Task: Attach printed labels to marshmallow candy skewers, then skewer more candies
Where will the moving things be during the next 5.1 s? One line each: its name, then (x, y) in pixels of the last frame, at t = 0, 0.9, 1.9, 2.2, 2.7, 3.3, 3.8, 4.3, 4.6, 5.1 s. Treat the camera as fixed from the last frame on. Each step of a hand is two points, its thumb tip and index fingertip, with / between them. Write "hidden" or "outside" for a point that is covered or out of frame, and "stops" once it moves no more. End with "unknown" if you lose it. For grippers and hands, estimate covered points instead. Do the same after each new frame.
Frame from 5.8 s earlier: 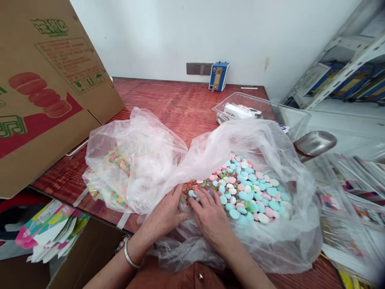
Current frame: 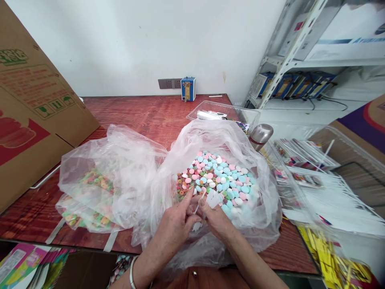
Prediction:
bundle of white sticks: (206, 209) (209, 211) (201, 209) (180, 196) (184, 194) (208, 223) (189, 221) (206, 224) stops
single white skewer stick: hidden hidden hidden hidden hidden hidden hidden (199, 214) (187, 215) (211, 214)
left hand: (195, 215)/(193, 187) (215, 233)/(211, 242) (209, 216)/(206, 227) (182, 181)/(184, 187) (185, 178)/(188, 184) (198, 230)/(204, 208) (175, 226)/(178, 201) (189, 218)/(191, 216) (179, 229)/(182, 225) (203, 210)/(214, 208)
right hand: (199, 199)/(192, 208) (208, 187)/(203, 196) (208, 190)/(196, 179) (205, 222)/(200, 216) (218, 242)/(210, 231) (229, 225)/(223, 220) (205, 221)/(201, 223) (207, 233)/(203, 235) (216, 252)/(211, 240) (241, 208)/(236, 205)

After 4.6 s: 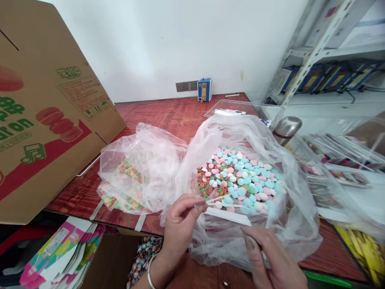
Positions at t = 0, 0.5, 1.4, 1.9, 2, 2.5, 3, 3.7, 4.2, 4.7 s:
single white skewer stick: (212, 200) (234, 204) (244, 191) (237, 191) (236, 191) (243, 187) (233, 196) (233, 202) (242, 197) (239, 194)
blue marshmallow: hidden hidden (235, 192) (232, 192) (231, 192) (229, 185) (223, 180) (227, 192) (238, 193) (235, 192)
left hand: (205, 211)/(208, 208) (226, 200)/(236, 199) (238, 195)/(232, 191) (235, 192)/(230, 186) (235, 191)/(231, 188) (234, 187)/(229, 184) (229, 183)/(222, 178) (228, 197)/(230, 190) (224, 181)/(228, 181) (225, 180)/(227, 182)
right hand: (242, 237)/(236, 226) (266, 200)/(260, 198) (241, 190)/(239, 191) (238, 196)/(236, 198) (236, 196)/(235, 199) (243, 190)/(237, 189) (241, 205)/(230, 206) (236, 204)/(235, 215) (245, 197)/(247, 207) (243, 195)/(243, 205)

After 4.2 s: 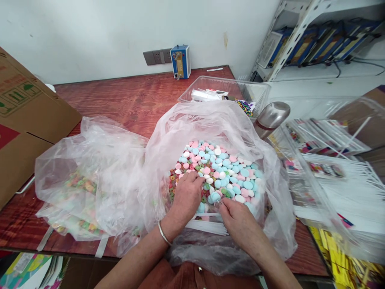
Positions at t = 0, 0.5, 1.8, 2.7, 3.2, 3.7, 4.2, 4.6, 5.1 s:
single white skewer stick: (219, 202) (216, 199) (216, 202) (221, 206) (231, 198) (244, 194) (223, 175) (232, 177) (237, 178)
blue marshmallow: (215, 197) (212, 197) (213, 197) (219, 202) (229, 193) (242, 189) (219, 167) (228, 168) (235, 167)
green candy ring: hidden hidden (209, 189) (218, 197) (228, 188) (241, 184) (216, 163) (227, 163) (234, 162)
pink marshmallow: hidden hidden hidden hidden hidden (211, 169) (212, 171) (220, 177) (218, 176)
left hand: (201, 183)/(205, 182) (201, 183)/(204, 184) (212, 187)/(210, 181) (211, 201)/(223, 193) (206, 171)/(213, 169) (211, 171)/(215, 168) (214, 172)/(215, 169) (222, 177)/(222, 171) (222, 178)/(218, 172)
right hand: (222, 203)/(224, 215) (220, 200)/(219, 212) (219, 206)/(214, 210) (221, 208)/(213, 212) (230, 200)/(227, 210) (240, 198)/(238, 209) (226, 179)/(221, 178) (225, 177)/(219, 178) (226, 179)/(226, 181)

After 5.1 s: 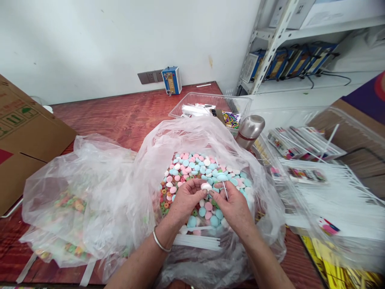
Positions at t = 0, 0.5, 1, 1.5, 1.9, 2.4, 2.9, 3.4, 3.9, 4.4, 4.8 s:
single white skewer stick: (225, 189) (212, 210) (211, 210) (211, 203) (202, 213) (207, 234) (200, 216) (186, 224) (186, 224) (193, 223) (190, 228)
blue marshmallow: (223, 177) (210, 206) (209, 204) (209, 199) (198, 208) (208, 233) (198, 214) (183, 219) (182, 219) (189, 218) (187, 224)
green candy ring: (221, 173) (207, 200) (207, 197) (207, 194) (195, 203) (195, 206) (194, 209) (181, 214) (180, 213) (187, 212) (184, 218)
pink marshmallow: (206, 187) (198, 180) (199, 182) (203, 187) (189, 197) (202, 227) (191, 202) (178, 207) (177, 207) (183, 207) (179, 212)
left hand: (210, 190)/(207, 183) (200, 182)/(198, 175) (202, 185)/(200, 179) (202, 189)/(204, 186) (181, 186)/(191, 187) (199, 212)/(213, 227) (169, 195)/(176, 194) (169, 194)/(170, 193) (171, 197)/(173, 198) (167, 203)/(171, 204) (173, 199)/(174, 199)
right hand: (213, 190)/(215, 192) (210, 214)/(215, 229) (210, 210)/(203, 215) (206, 204)/(207, 217) (202, 215)/(201, 226) (208, 244)/(201, 244) (198, 223)/(200, 235) (187, 227)/(190, 241) (187, 227)/(190, 241) (192, 227)/(196, 241) (191, 233)/(194, 248)

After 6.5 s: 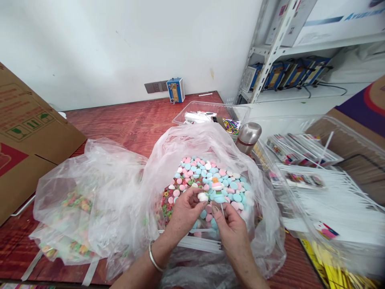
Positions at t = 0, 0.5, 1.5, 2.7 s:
single white skewer stick: (222, 207) (223, 207) (219, 208) (213, 231)
blue marshmallow: (220, 198) (220, 195) (215, 198) (210, 226)
green candy ring: (218, 193) (219, 189) (213, 192) (207, 218)
pink marshmallow: (217, 186) (217, 183) (210, 186) (203, 211)
orange candy ring: (215, 181) (216, 176) (209, 179) (200, 203)
white marshmallow: (203, 197) (207, 204) (206, 206) (194, 193)
left hand: (206, 202)/(205, 192) (212, 210)/(211, 196) (205, 202)/(207, 198) (198, 198)/(195, 192)
right hand: (214, 207)/(213, 214) (210, 208)/(211, 204) (210, 209)/(210, 210) (212, 238)/(210, 248)

